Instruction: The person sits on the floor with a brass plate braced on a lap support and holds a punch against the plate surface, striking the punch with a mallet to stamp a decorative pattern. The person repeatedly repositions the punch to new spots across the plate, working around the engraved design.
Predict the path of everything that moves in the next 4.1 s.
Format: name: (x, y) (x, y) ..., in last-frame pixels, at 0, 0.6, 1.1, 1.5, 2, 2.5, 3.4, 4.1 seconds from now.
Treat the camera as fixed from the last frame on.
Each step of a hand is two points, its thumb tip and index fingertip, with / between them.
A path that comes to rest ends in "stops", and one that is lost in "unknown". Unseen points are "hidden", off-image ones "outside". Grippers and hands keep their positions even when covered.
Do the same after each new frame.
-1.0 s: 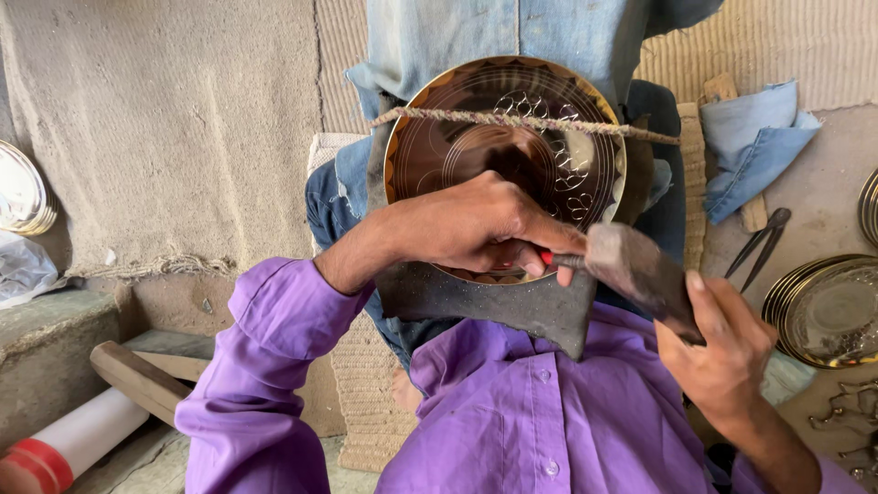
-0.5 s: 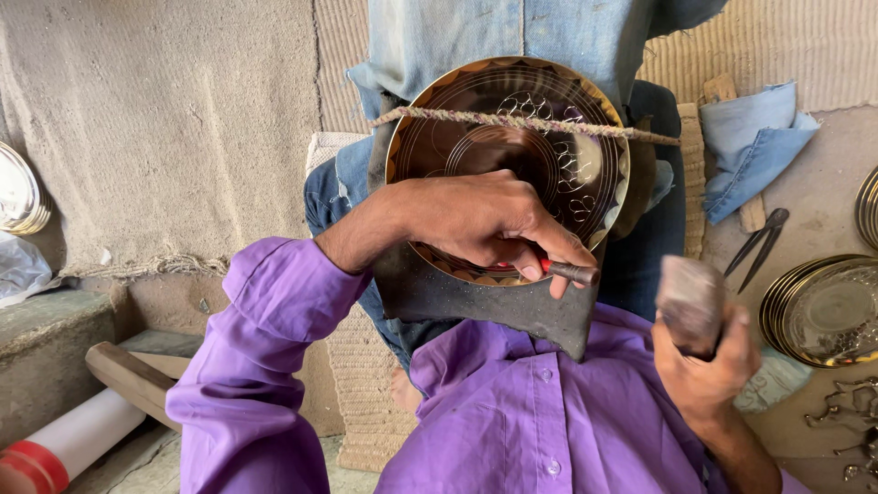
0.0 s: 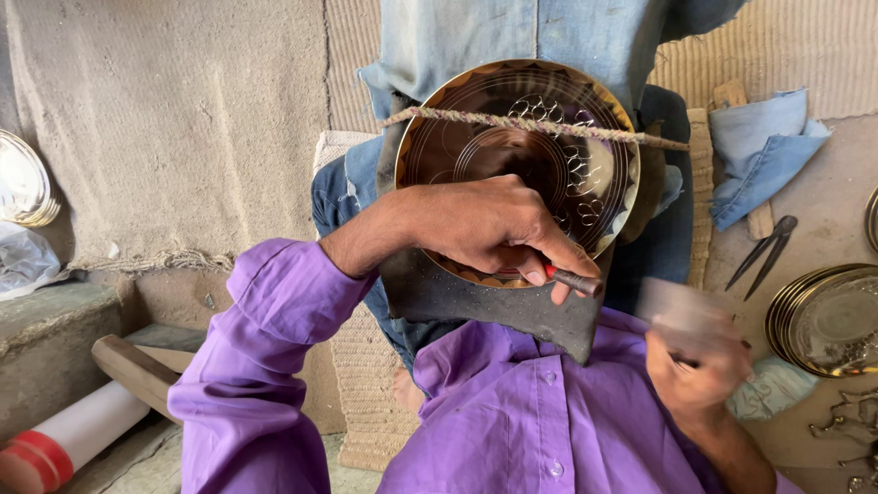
dark wooden mallet: (686, 324) (726, 234) (609, 160) (575, 138) (638, 139) (698, 111) (700, 112) (580, 138)
metal punch with red band: (560, 277) (547, 231) (483, 196) (461, 205) (353, 179) (392, 180) (466, 213) (478, 201)
engraved brass plate: (517, 173) (517, 173) (517, 173) (517, 173) (525, 148) (515, 159) (516, 171) (516, 171)
left hand: (539, 285)/(602, 284) (535, 254)/(574, 205) (487, 218)/(480, 161) (475, 208)/(447, 172) (383, 172)/(338, 151) (395, 189)/(389, 161) (492, 218)/(448, 184) (501, 217)/(468, 181)
right hand: (658, 317)/(692, 325) (668, 287)/(722, 231) (700, 206)/(640, 111) (717, 162)/(595, 88) (669, 206)/(709, 88) (623, 216)/(687, 150) (671, 210)/(749, 116) (691, 167)/(609, 96)

